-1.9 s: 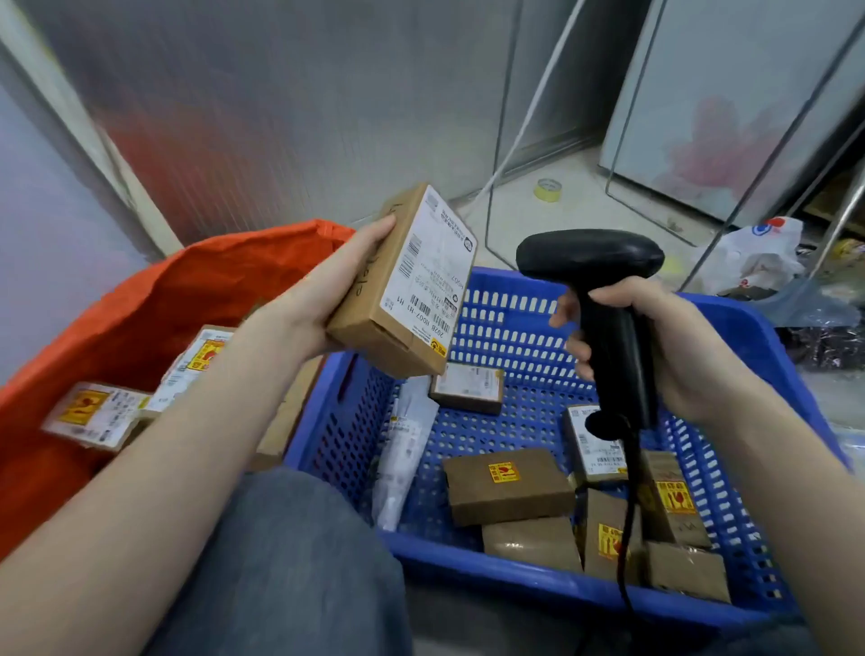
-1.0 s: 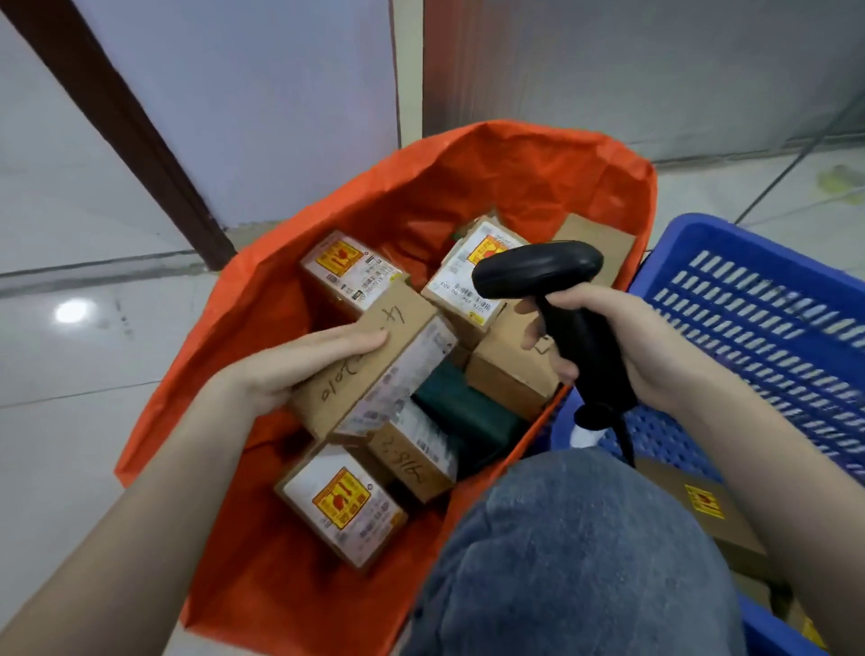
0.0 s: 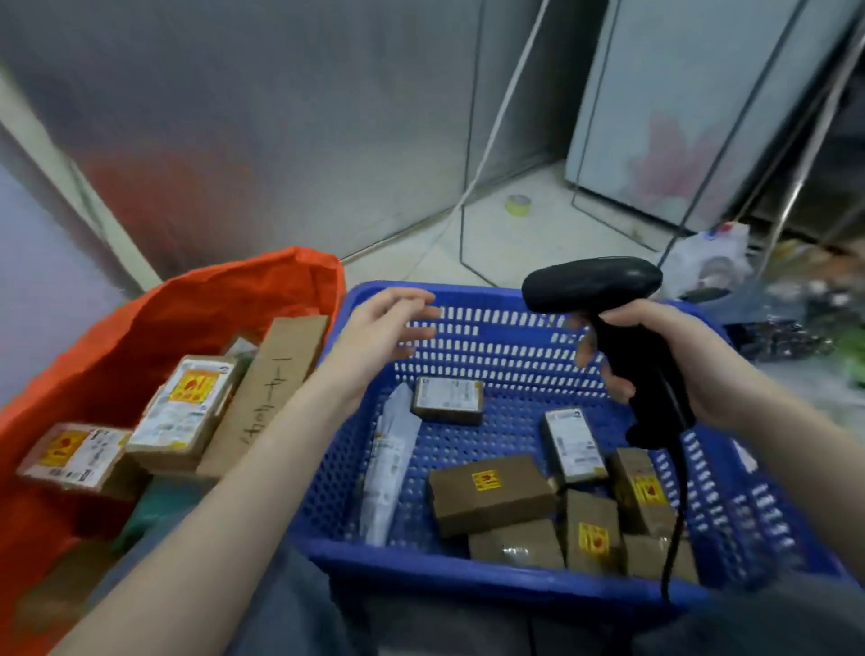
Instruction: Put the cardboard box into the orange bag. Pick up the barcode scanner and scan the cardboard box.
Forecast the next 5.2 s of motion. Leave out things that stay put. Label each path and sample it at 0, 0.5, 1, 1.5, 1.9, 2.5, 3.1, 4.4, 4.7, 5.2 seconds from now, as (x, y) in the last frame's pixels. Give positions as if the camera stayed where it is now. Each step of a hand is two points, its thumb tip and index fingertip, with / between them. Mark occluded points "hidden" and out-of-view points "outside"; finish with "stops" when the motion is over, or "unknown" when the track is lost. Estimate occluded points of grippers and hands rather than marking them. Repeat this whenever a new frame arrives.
black barcode scanner: (622, 331) (683, 413) (616, 435) (610, 447) (609, 441) (670, 370) (601, 353) (591, 358) (590, 353) (536, 336)
flat cardboard box labelled 12V4A-5525: (489, 492) (489, 492) (489, 492) (491, 487) (495, 469) (505, 378) (479, 318) (459, 360) (459, 360) (401, 312)
left hand: (416, 298)/(435, 298) (525, 385)/(524, 379) (513, 458)/(503, 442) (523, 518)/(509, 456) (511, 495)/(513, 448) (511, 363)/(503, 329) (435, 275)/(443, 277) (457, 289)/(453, 300) (457, 288)/(451, 298) (383, 262)/(374, 260)
right hand: (593, 312)/(564, 329) (663, 401)/(647, 410) (602, 427)/(598, 442) (595, 436)/(588, 449) (595, 429)/(590, 442) (649, 358)/(634, 370) (576, 334)/(567, 354) (550, 353)/(564, 373) (556, 348)/(558, 366) (513, 320)/(495, 322)

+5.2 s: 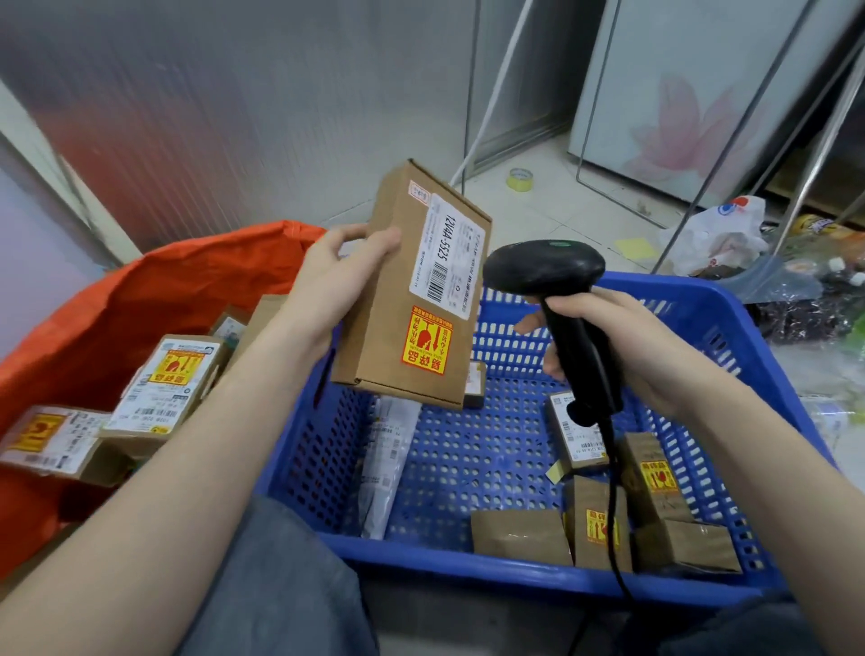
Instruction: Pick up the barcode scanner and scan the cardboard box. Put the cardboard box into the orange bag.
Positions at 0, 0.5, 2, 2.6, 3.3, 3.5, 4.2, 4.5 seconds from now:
black barcode scanner: (568, 314) (298, 307) (527, 317) (720, 406) (627, 468) (615, 473) (641, 393) (647, 296)
flat cardboard box labelled 12V4A-5525: (416, 284) (161, 345) (116, 486) stops
taped cardboard box with white shipping label: (520, 537) (520, 537) (520, 537) (520, 537) (520, 537) (524, 541) (531, 418) (527, 308)
left hand: (396, 229)/(385, 228) (65, 296)/(64, 280) (357, 295)/(360, 254) (543, 374)/(535, 350) (528, 535)/(525, 491) (531, 553)/(525, 504) (545, 416)/(517, 389) (515, 279)/(523, 312)
right hand: (542, 295)/(520, 298) (266, 295)/(259, 302) (499, 303)/(477, 326) (693, 390)/(672, 409) (604, 454)/(604, 478) (593, 459)/(587, 472) (617, 377)/(610, 396) (632, 271)/(602, 285)

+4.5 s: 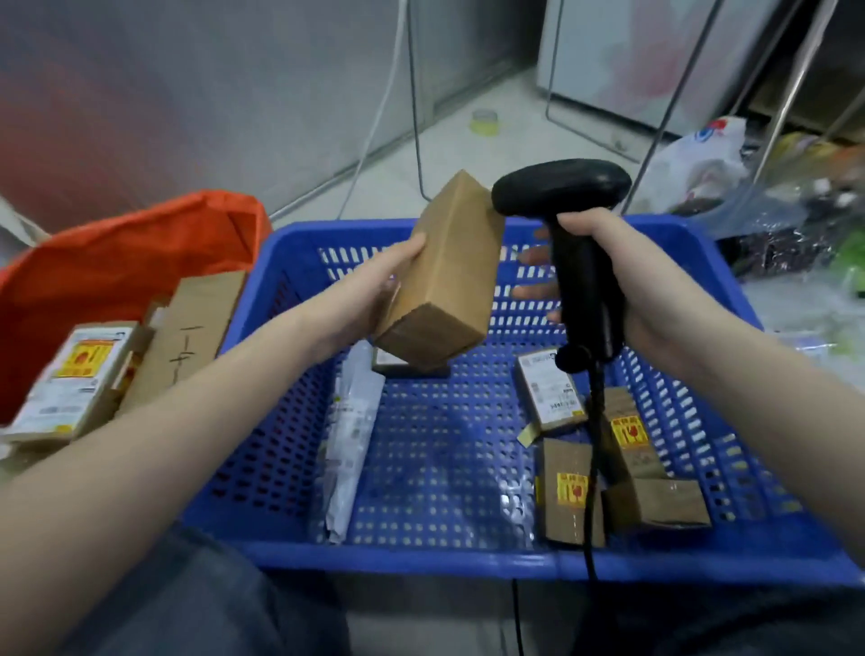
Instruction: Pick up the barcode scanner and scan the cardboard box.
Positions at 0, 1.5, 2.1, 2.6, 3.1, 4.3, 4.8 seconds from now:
black barcode scanner: (577, 243) (558, 247) (556, 246) (554, 248) (558, 245) (459, 247) (119, 301)
taped cardboard box with white shipping label: (441, 271) (400, 245) (403, 249) (406, 252) (394, 246) (269, 210) outside
left hand: (429, 237)/(449, 275) (387, 232)/(416, 240) (394, 236)/(420, 239) (396, 239)/(424, 242) (385, 234)/(413, 238) (256, 183)/(304, 205) outside
right hand: (556, 214)/(528, 235) (508, 240)/(514, 273) (504, 243)/(513, 277) (503, 245)/(510, 277) (509, 242)/(517, 275) (403, 235)/(403, 256) (54, 300)/(82, 326)

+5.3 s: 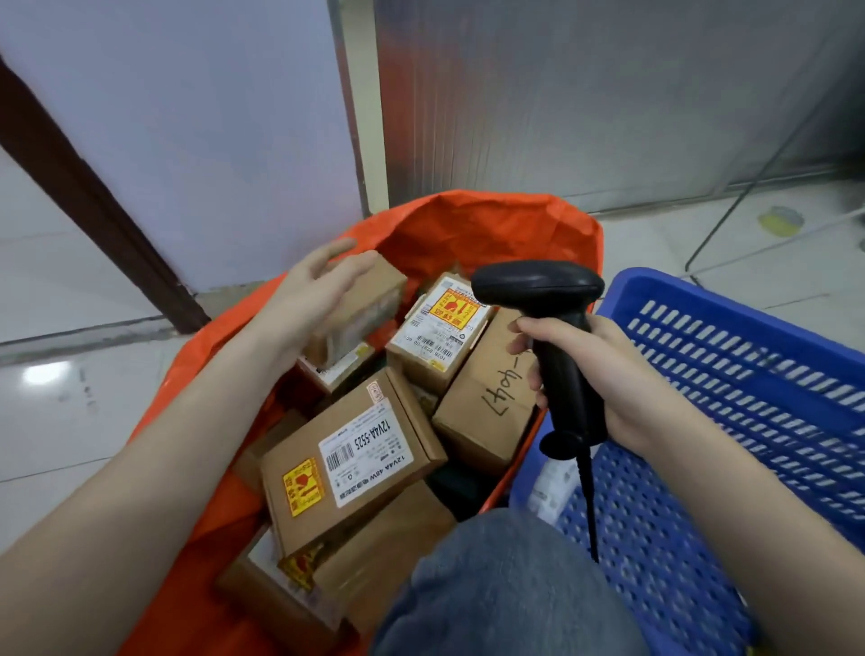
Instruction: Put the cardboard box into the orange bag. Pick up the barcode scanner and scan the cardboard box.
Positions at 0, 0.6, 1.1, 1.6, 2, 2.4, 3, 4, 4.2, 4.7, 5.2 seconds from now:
black barcode scanner: (554, 338) outside outside outside outside outside outside outside outside outside outside
small cardboard box with white label and yellow corner: (828, 575) (828, 575) (828, 575) (828, 575) (813, 562) (803, 560) (794, 569) outside outside outside outside
left hand: (379, 249)/(368, 236) (772, 242)/(756, 212) outside outside/(818, 493) (800, 553)/(749, 519) (810, 564)/(756, 528) (800, 570)/(751, 545) outside outside outside outside
right hand: (511, 318)/(507, 329) outside outside outside outside outside (863, 576)/(849, 597) outside outside outside outside

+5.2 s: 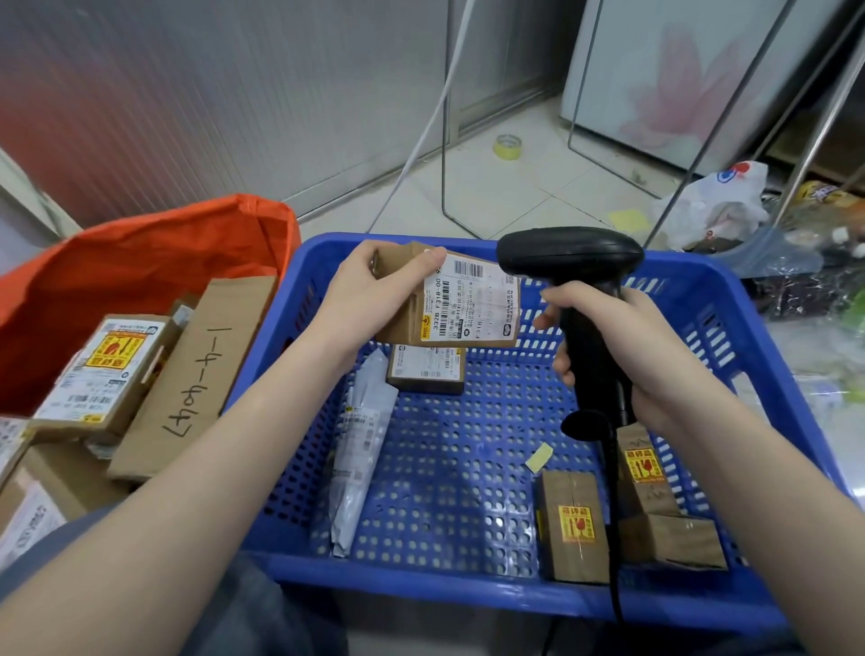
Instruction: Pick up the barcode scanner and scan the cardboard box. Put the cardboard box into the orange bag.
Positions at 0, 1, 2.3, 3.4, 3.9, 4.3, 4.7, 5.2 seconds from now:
black barcode scanner: (584, 308) (133, 343) (659, 304) (718, 438) (718, 424) (728, 355) (637, 289) (619, 291)
small cardboard box with white label and yellow corner: (449, 296) outside outside stops
cardboard box with fragile sticker on its shipping label: (672, 541) (672, 541) (672, 541) (672, 541) (662, 502) (600, 401) (492, 298) (467, 248)
left hand: (442, 247)/(418, 253) outside (465, 241)/(447, 222) (672, 563)/(655, 491) (665, 502)/(651, 445) (590, 341)/(563, 313) (431, 269)/(423, 269) (417, 271)/(412, 250)
right hand: (538, 286)/(538, 313) (67, 340)/(97, 356) (591, 275)/(596, 297) (687, 414)/(689, 436) (684, 399)/(685, 419) (682, 329)/(685, 351) (589, 257)/(587, 281) (571, 267)/(580, 296)

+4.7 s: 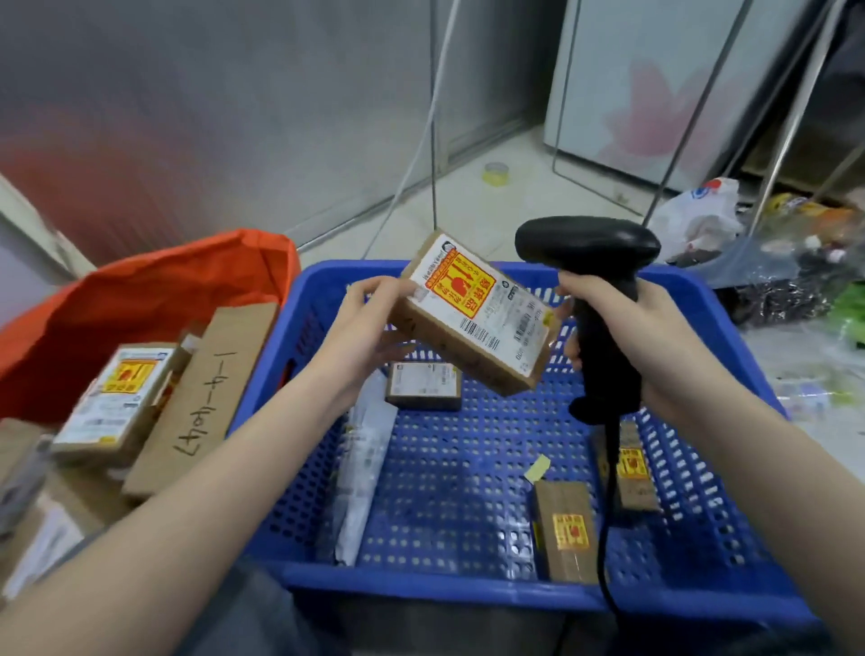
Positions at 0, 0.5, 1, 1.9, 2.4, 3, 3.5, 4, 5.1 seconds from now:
black barcode scanner: (599, 298) (587, 301) (565, 335) (567, 331) (557, 336) (569, 331) (549, 323) (366, 311) (330, 332)
cardboard box with fragile sticker on its shipping label: (476, 312) (452, 268) (422, 294) (408, 292) (414, 298) (399, 298) (390, 275) (165, 261) (119, 429)
left hand: (418, 288)/(413, 289) (407, 291)/(403, 273) (379, 249)/(367, 253) (357, 241)/(349, 251) (368, 245)/(359, 258) (354, 244)/(343, 258) (335, 237)/(322, 248) (115, 276)/(111, 261) (125, 319)/(112, 283)
right hand: (555, 271)/(556, 293) (544, 281)/(554, 307) (518, 328)/(535, 346) (523, 331)/(541, 340) (516, 338)/(536, 349) (525, 334)/(546, 343) (497, 308)/(508, 324) (314, 300)/(335, 313) (271, 328)/(300, 344)

